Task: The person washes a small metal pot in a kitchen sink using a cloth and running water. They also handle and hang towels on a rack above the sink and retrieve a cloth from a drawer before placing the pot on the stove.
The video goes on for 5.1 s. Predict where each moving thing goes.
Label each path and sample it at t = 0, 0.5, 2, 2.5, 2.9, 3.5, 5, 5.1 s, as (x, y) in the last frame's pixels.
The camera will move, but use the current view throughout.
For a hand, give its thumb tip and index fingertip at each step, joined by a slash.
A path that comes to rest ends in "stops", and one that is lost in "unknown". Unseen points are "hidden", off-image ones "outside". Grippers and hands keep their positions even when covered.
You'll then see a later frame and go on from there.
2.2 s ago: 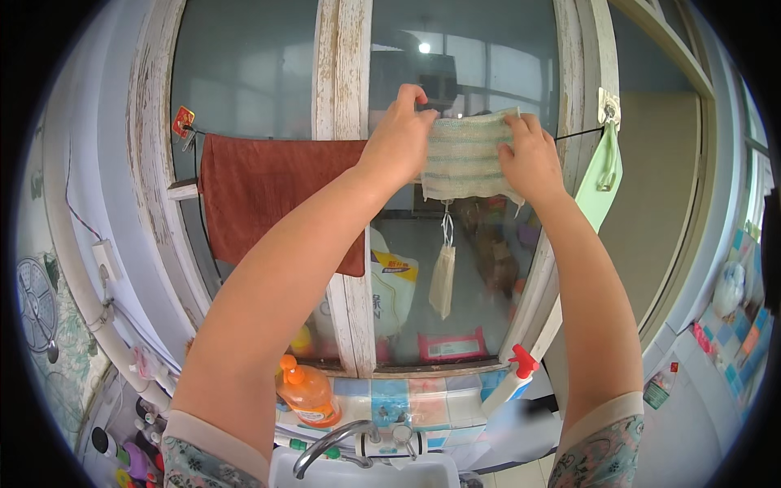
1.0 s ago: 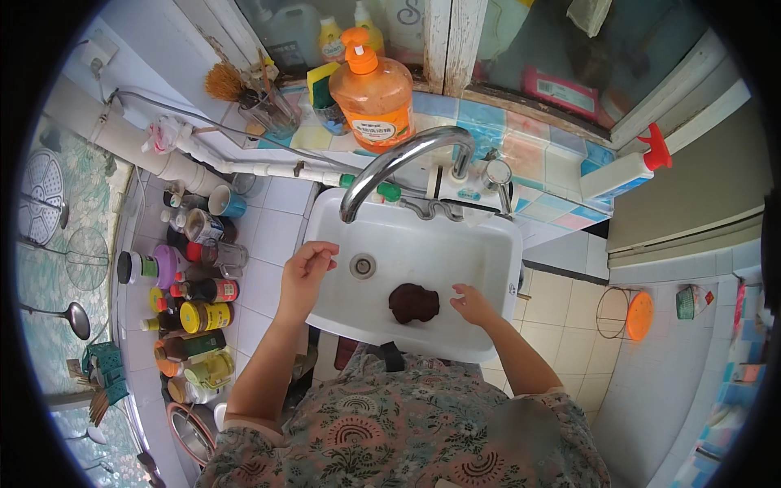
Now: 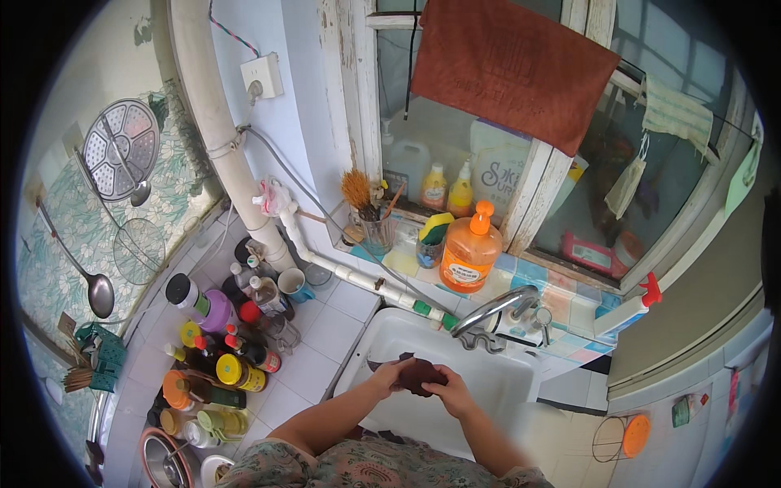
dark brown cloth: (421, 377) (437, 363) (420, 360) (436, 362) (434, 371) (431, 361) (527, 413) (525, 413)
left hand: (411, 361)/(412, 360) (422, 339)/(438, 342) (410, 323)/(430, 330) (437, 330)/(435, 339) (440, 345)/(434, 346) (419, 332)/(423, 338) (499, 397)/(505, 382) (501, 392)/(511, 380)
right hand: (426, 382)/(427, 367) (459, 344)/(444, 336) (420, 356)/(422, 341) (446, 335)/(434, 335) (439, 343)/(426, 341) (427, 347)/(428, 342) (522, 402)/(536, 364) (535, 406)/(548, 363)

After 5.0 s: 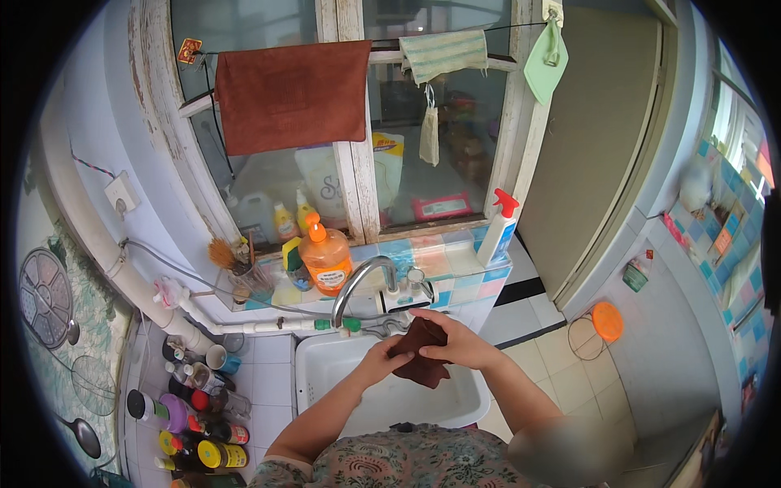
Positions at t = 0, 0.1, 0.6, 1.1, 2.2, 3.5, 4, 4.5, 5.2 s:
dark brown cloth: (421, 351) (417, 352) (438, 335) (459, 334) (476, 289) (312, 268) (277, 246) (307, 220) (307, 228)
small beige mesh pouch with loop: (430, 135) (430, 135) (430, 135) (430, 134) (428, 185) (248, 283) (191, 175) (189, 107) (194, 112)
left hand: (413, 357)/(413, 343) (410, 351)/(414, 338) (432, 344)/(430, 327) (435, 135)/(427, 120) (442, 182)/(445, 172) (236, 233)/(247, 234) (178, 123)/(185, 121) (183, 67)/(182, 66) (187, 79)/(182, 70)
right hand: (424, 348)/(414, 313) (440, 345)/(428, 307) (434, 326)/(428, 309) (466, 303)/(462, 292) (479, 254)/(476, 252) (269, 231)/(274, 230) (251, 193)/(253, 187) (290, 190)/(289, 184) (292, 203)/(290, 197)

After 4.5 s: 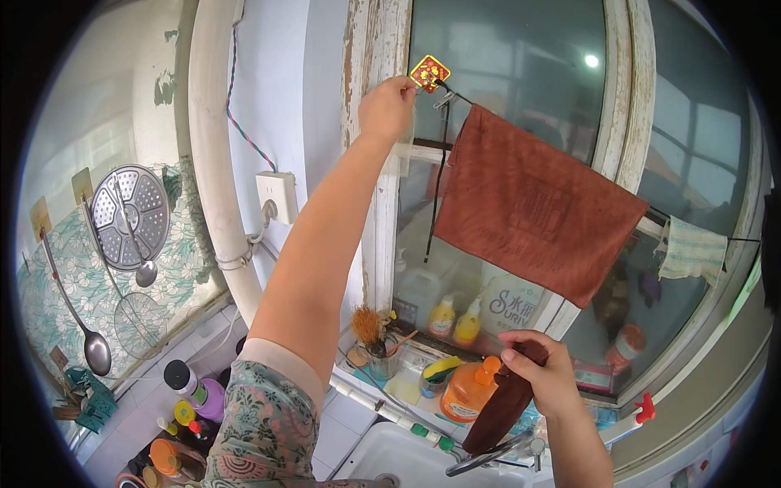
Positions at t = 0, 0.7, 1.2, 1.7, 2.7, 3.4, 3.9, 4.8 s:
dark brown cloth: (505, 396) (496, 397) (486, 407) (508, 425) (612, 485) (575, 471) (560, 447) (610, 430)
small beige mesh pouch with loop: (404, 144) (407, 152) (409, 166) (405, 158) stops
left hand: (412, 90)/(410, 86) (411, 107)/(407, 91) (405, 156)/(394, 135) (525, 423)/(534, 362) (617, 455)/(630, 441) (559, 437)/(602, 403) (552, 396)/(586, 375) (611, 372)/(634, 352)
right hand: (505, 354)/(503, 338) (495, 361)/(493, 347) (489, 366)/(486, 355) (555, 370)/(553, 351) (637, 474)/(645, 432) (706, 263)/(719, 264) (693, 225)/(688, 220) (732, 249)/(728, 250)

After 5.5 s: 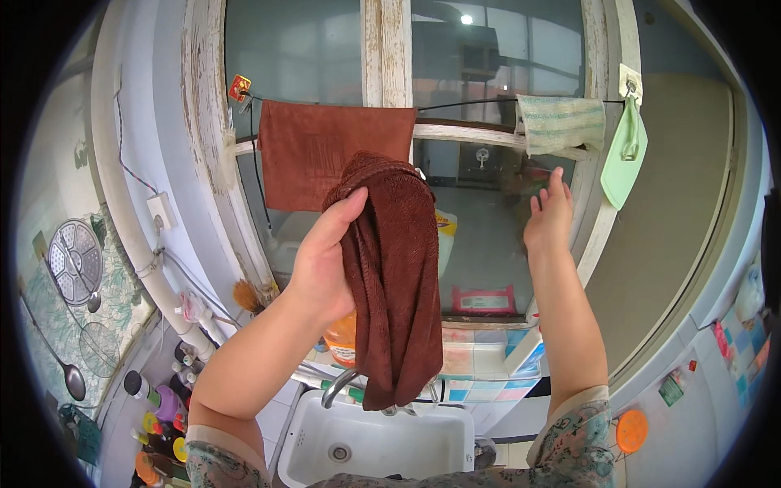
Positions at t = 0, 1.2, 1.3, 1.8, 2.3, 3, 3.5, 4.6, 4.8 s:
dark brown cloth: (393, 278) (520, 266) (525, 270) (506, 277) (488, 275) (443, 234) (439, 130) (434, 164) (429, 166)
reddish-brown towel with logo: (323, 149) (332, 154) (330, 154) (334, 147) (303, 150) (294, 150) stops
left hand: (356, 187)/(405, 181) (424, 144)/(402, 129) (416, 131)/(397, 115) (380, 79)/(372, 89) (277, 99)/(263, 98) (369, 169)/(371, 176) (388, 95)/(382, 59) (359, 126)/(358, 113) (342, 120)/(345, 108)
right hand: (557, 170)/(554, 181) (541, 187)/(526, 180) (547, 196)/(531, 189) (534, 223)/(523, 210) (507, 210)/(498, 198) (501, 168)/(509, 155) (508, 88)/(517, 56) (502, 131)/(503, 124) (520, 132)/(515, 123)

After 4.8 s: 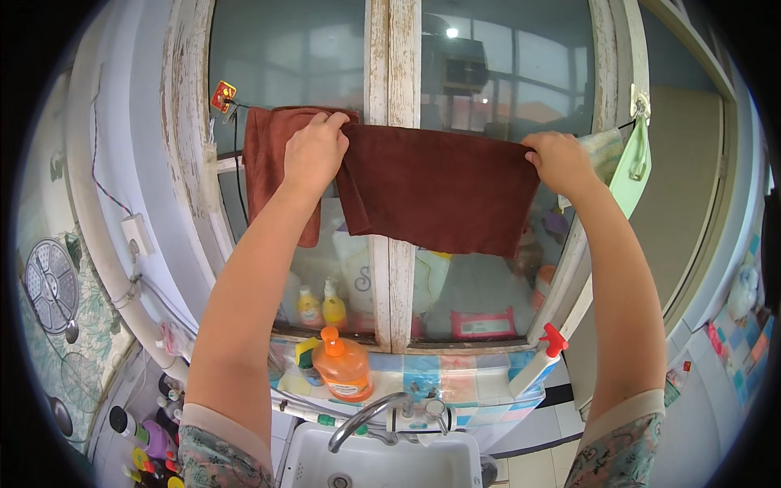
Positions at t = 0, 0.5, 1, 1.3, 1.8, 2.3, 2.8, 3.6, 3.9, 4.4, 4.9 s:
dark brown cloth: (437, 189) (434, 220) stops
left hand: (342, 136)/(345, 122) (372, 276)/(376, 264) (368, 485)/outside (325, 433)/(330, 441) (338, 424)/(340, 430) (348, 437)/(350, 442) (344, 422)/(357, 424) (350, 442)/(357, 453) (355, 435)/(358, 445) (351, 443)/(359, 448) (346, 451)/(353, 452)
right hand: (535, 154)/(529, 144) (492, 311)/(485, 295) (453, 436)/(441, 441) (434, 416)/(425, 422) (451, 404)/(442, 415) (471, 407)/(460, 409) (367, 429)/(355, 425) (331, 459)/(337, 458) (351, 450)/(357, 445) (459, 411)/(468, 408) (442, 422)/(450, 426)

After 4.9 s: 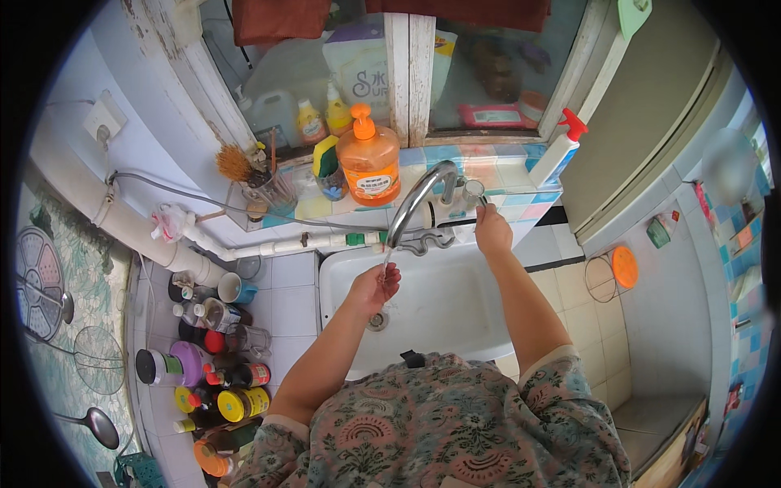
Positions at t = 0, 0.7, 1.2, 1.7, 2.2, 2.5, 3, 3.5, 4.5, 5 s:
steel pot with black handles: hidden hidden outside outside outside outside outside outside (674, 484) outside
left hand: (386, 268)/(393, 268) (371, 335)/(368, 327) (399, 326)/(399, 311) (594, 382)/(597, 382) (628, 461)/(625, 464) outside outside outside (699, 450)/(696, 452) outside
right hand: (476, 215)/(483, 220) (430, 318)/(429, 311) (538, 376)/(542, 363) outside outside outside unknown

